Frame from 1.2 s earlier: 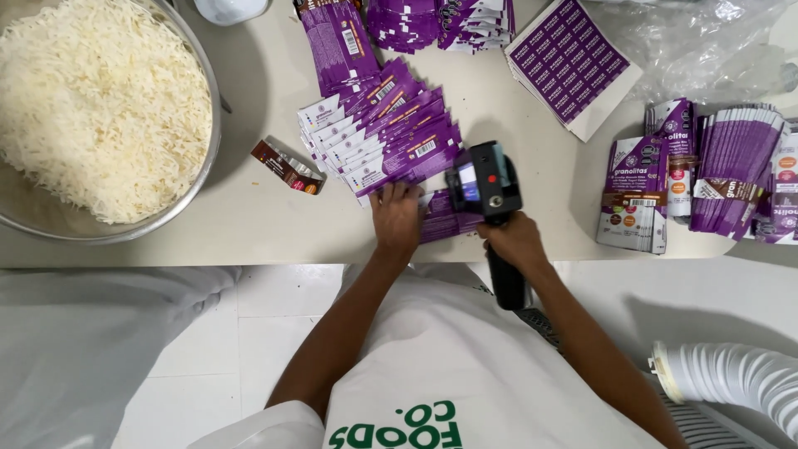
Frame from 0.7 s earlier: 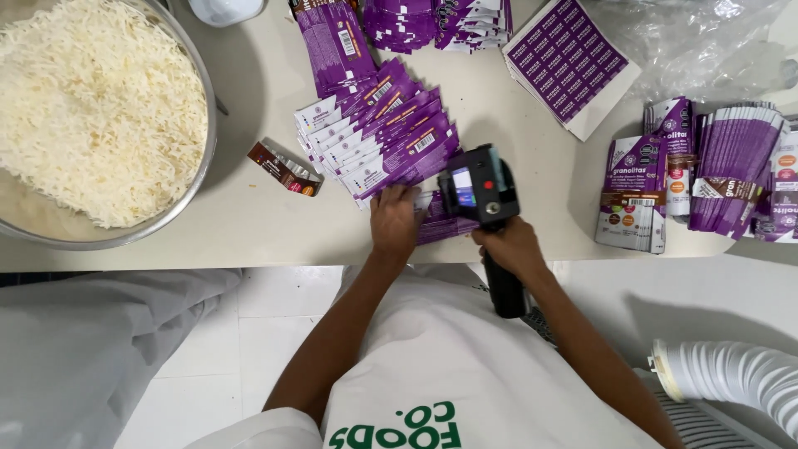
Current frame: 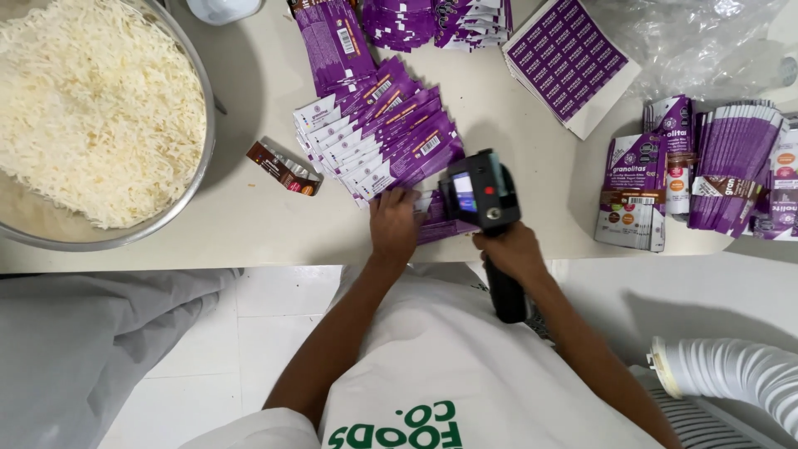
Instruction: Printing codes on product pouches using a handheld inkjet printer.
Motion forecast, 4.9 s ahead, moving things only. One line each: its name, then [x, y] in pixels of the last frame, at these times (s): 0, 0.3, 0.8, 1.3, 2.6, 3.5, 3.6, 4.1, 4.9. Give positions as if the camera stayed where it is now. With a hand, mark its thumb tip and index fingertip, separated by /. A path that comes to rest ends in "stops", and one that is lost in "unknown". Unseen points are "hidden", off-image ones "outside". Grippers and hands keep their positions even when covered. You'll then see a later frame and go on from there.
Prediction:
black handheld inkjet printer: [489, 213] [512, 209] [490, 211] [483, 216] [483, 211] [525, 207] [537, 206] [493, 217] [482, 210]
purple and white pouch: [434, 207] [436, 204] [407, 160] [407, 160] hidden hidden hidden hidden hidden
purple and white pouch: hidden hidden hidden hidden [431, 207] [441, 198] [435, 178] [425, 152] hidden
purple and white pouch: hidden hidden hidden hidden hidden hidden [446, 211] [434, 209] [406, 154]
left hand: [425, 217]/[418, 200] [421, 209]/[417, 201] [425, 216]/[417, 205] [426, 214]/[415, 204] [425, 207]/[418, 200] [416, 206]/[412, 198] [407, 193]/[402, 188] [423, 201]/[414, 194] [424, 210]/[418, 197]
right hand: [473, 242]/[482, 249] [496, 235]/[505, 244] [479, 237]/[489, 245] [469, 244]/[480, 251] [471, 242]/[478, 245] [504, 233]/[512, 243] [516, 232]/[522, 243] [480, 245]/[489, 253] [466, 238]/[476, 243]

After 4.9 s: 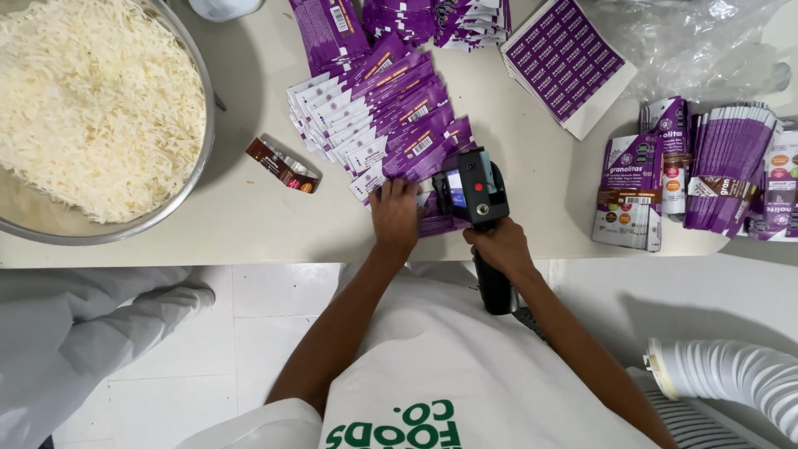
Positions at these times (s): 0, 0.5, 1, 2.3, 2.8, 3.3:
black handheld inkjet printer: [480, 208] [512, 207] [519, 202] [504, 206] [530, 187] [534, 148]
purple and white pouch: [429, 206] [422, 161] [405, 145] [405, 145] hidden hidden
purple and white pouch: hidden [437, 203] [437, 203] [437, 203] [439, 193] [425, 177]
purple pouch: [439, 226] [439, 226] [439, 226] [439, 226] [440, 207] [435, 191]
left hand: [422, 208]/[416, 195] [400, 179]/[394, 172] [418, 211]/[414, 201] [407, 191]/[400, 182] [407, 203]/[407, 189] [405, 205]/[386, 190]
right hand: [464, 236]/[474, 241] [494, 236]/[502, 245] [501, 227]/[509, 237] [488, 236]/[496, 241] [507, 216]/[511, 226] [538, 157]/[583, 148]

